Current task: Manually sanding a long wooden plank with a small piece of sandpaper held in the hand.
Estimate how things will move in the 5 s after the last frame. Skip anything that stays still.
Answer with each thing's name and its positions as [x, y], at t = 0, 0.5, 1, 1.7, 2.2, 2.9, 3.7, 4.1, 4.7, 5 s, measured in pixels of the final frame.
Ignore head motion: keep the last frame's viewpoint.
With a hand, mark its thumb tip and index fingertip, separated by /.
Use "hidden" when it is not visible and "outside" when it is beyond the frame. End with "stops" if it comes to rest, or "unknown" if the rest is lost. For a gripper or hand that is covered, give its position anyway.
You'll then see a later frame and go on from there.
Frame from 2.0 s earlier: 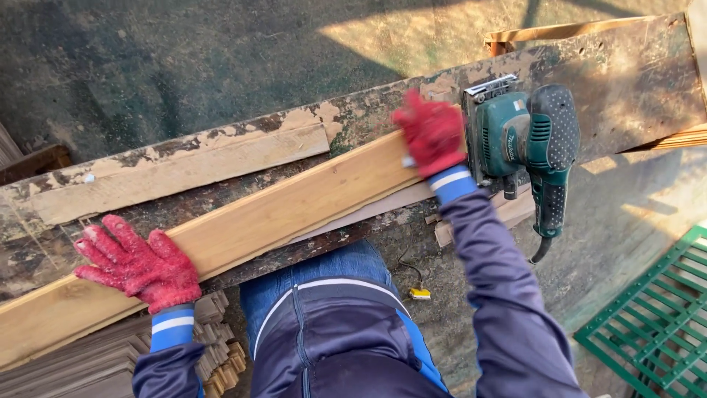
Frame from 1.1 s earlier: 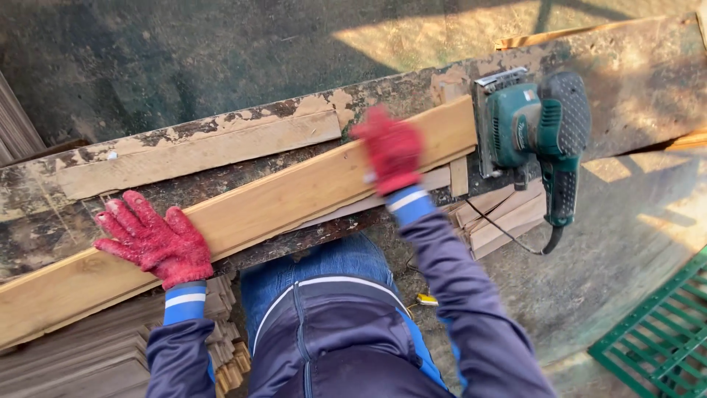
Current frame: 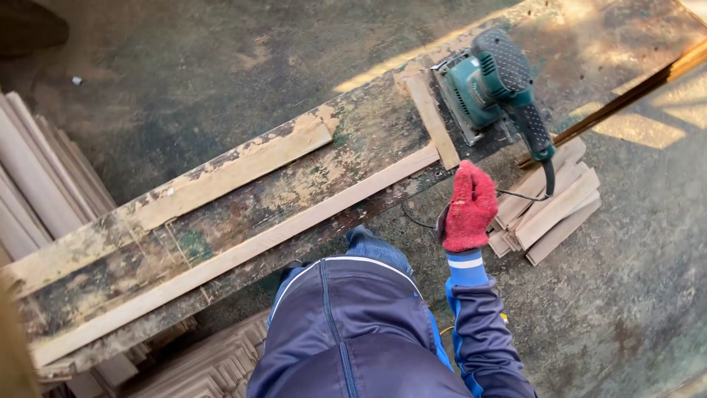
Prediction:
long light wooden plank: hidden hidden [179, 266] [198, 252] [236, 229] [138, 284] [99, 322] [68, 335] [40, 344] [16, 356]
small folded gray sandpaper: [442, 224] [451, 200] [457, 192] [457, 186] [362, 204] [249, 241] hidden hidden hidden [25, 366]
right hand: [460, 171]/[465, 166] [484, 132]/[487, 131] [478, 133]/[479, 124] [474, 116]/[476, 113] [336, 158]/[341, 151] [221, 202]/[225, 199] [101, 296]/[84, 293] [44, 354]/outside [39, 359]/outside [7, 392]/outside

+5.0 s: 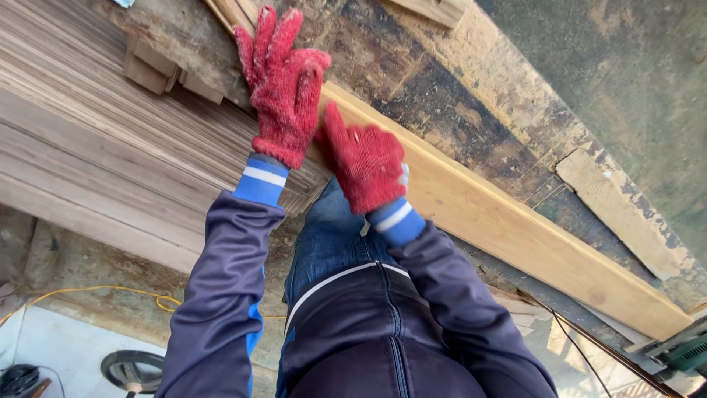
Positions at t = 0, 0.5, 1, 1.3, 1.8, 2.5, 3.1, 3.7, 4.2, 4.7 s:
long light wooden plank: [475, 212] [463, 211] [462, 206] [480, 214] [481, 211] [494, 218] [521, 255] [531, 265] [505, 248] [477, 232]
small folded gray sandpaper: [403, 175] [391, 173] [394, 168] [395, 165] [432, 174] [412, 165] [512, 291] [493, 269] [487, 266] [345, 184]
left hand: [327, 67]/[330, 67] [313, 66]/[320, 53] [340, 59]/[310, 29] [315, 53]/[295, 21] [309, 48]/[282, 15] [297, 46]/[271, 15] [267, 117]/[224, 106] [482, 264]/[478, 255] [307, 147]/[272, 140] [299, 138]/[284, 142]
right hand: [328, 143]/[336, 111] [327, 144]/[321, 114] [470, 197]/[479, 186] [326, 115]/[328, 82] [368, 129]/[367, 99] [344, 118]/[342, 87] [523, 235]/[551, 216] [514, 234]/[537, 219] [488, 234]/[517, 221] [328, 140]/[348, 118]

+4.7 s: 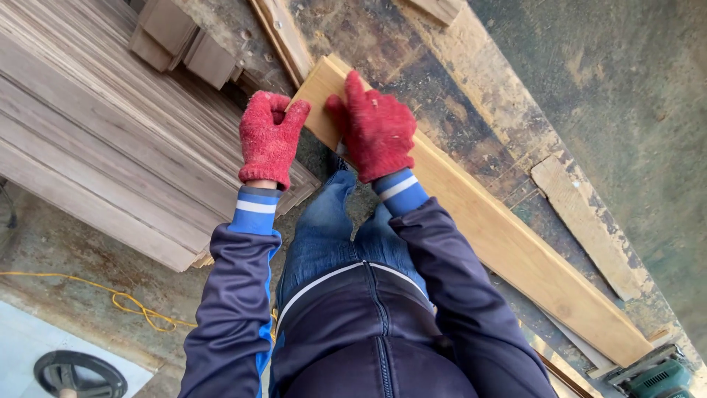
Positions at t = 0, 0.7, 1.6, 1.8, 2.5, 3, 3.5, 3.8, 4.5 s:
long light wooden plank: [464, 210] [455, 193] [465, 198] [462, 197] [468, 200] [483, 210] [511, 238] [516, 246] [520, 255]
small folded gray sandpaper: [342, 149] [330, 142] [415, 215] [387, 206] [436, 225] [470, 238] [462, 227] [559, 289] [599, 322]
left hand: [303, 101]/[287, 106] [300, 99]/[289, 115] [298, 94]/[291, 110] [299, 93]/[291, 110] [296, 91]/[289, 106] [303, 98]/[285, 81] [471, 154]/[472, 115] [463, 154]/[479, 120] [470, 159]/[491, 134]
right hand: [331, 103]/[354, 84] [321, 96]/[339, 76] [409, 173]/[425, 159] [384, 153]/[395, 137] [417, 175]/[429, 164] [481, 201]/[511, 187] [472, 196]/[497, 176] [580, 268]/[597, 271] [623, 304]/[642, 314]

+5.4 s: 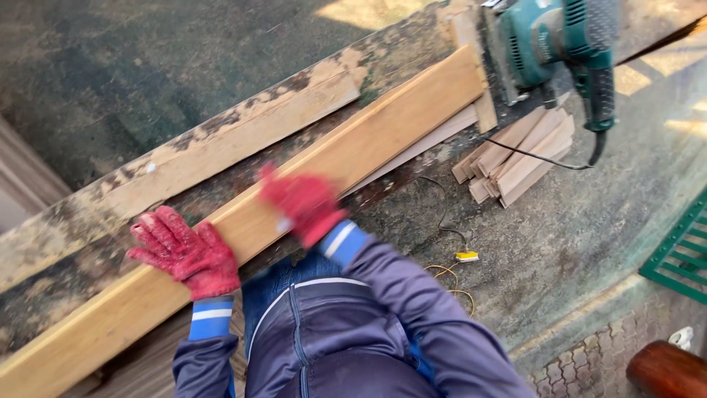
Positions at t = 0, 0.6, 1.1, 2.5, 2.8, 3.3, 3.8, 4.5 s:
long light wooden plank: [232, 234] [271, 196] [278, 193] [273, 212] [272, 210] [261, 224] [257, 225] [260, 235]
small folded gray sandpaper: [284, 223] [383, 140] [458, 80] [330, 189] [459, 82] [319, 183] [300, 193] [331, 201]
left hand: [199, 226]/[154, 215] [205, 223]/[168, 202] [206, 223]/[171, 203] [208, 230]/[174, 210] [207, 228]/[174, 208] [207, 231]/[170, 213] stops
right hand: [285, 194]/[273, 165] [392, 100]/[402, 78] [466, 42]/[485, 28] [317, 160]/[311, 139] [470, 36]/[465, 34] [318, 162]/[300, 126] [291, 151]/[287, 133] [333, 183]/[318, 145]

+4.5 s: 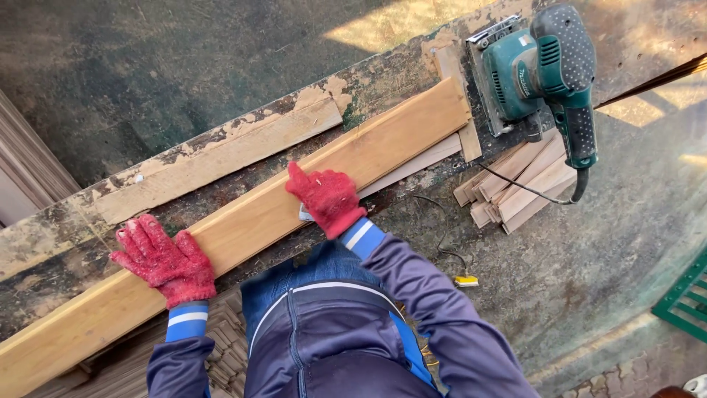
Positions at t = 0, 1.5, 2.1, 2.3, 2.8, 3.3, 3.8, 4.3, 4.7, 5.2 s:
long light wooden plank: [221, 241] outside outside outside outside [69, 333] [87, 317] [120, 288] [165, 263] [212, 242]
small folded gray sandpaper: [307, 212] [82, 355] [72, 379] outside outside [24, 397] [222, 268] [147, 318] [300, 215] [389, 165]
left hand: [184, 233]/[146, 215] [80, 366]/[83, 350] outside outside outside outside [67, 291]/[5, 307] [77, 273]/[27, 280] [88, 270]/[33, 278] [109, 271]/[49, 277]
right hand: [313, 195]/[296, 157] outside/[23, 385] [77, 383]/[67, 378] outside outside outside/[30, 391] [223, 273]/[219, 268] [162, 301]/[160, 298] [306, 216]/[295, 212] [373, 172]/[380, 169]

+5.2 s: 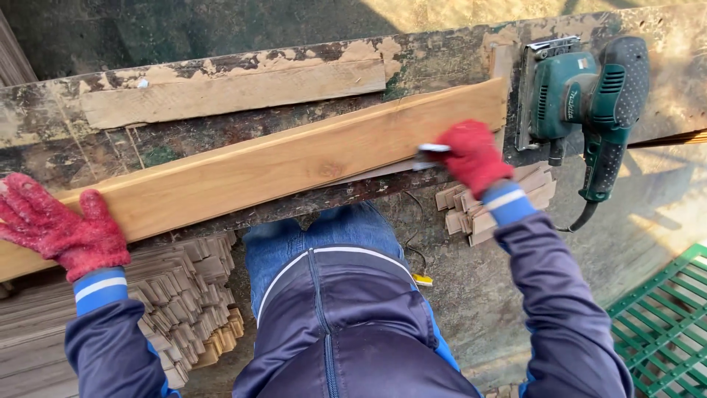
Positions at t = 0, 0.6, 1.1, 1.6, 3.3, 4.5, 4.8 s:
long light wooden plank: [215, 186] [262, 163] [222, 180] [211, 196] [94, 218] [220, 190] [227, 180]
small folded gray sandpaper: [432, 154] [450, 138] [405, 134] [308, 174] [281, 195] [380, 126] [370, 124]
left hand: [92, 189]/[19, 178] [276, 165]/[240, 118] [303, 165]/[282, 141] [200, 202]/[164, 184] [5, 286]/[31, 278] [268, 196]/[289, 211] [202, 252]/[216, 260]
right hand: [414, 156]/[421, 155] [453, 134]/[464, 135] [400, 133]/[421, 114] [294, 183]/[307, 171] [282, 186]/[285, 177] [380, 119]/[375, 119] [367, 121]/[369, 117]

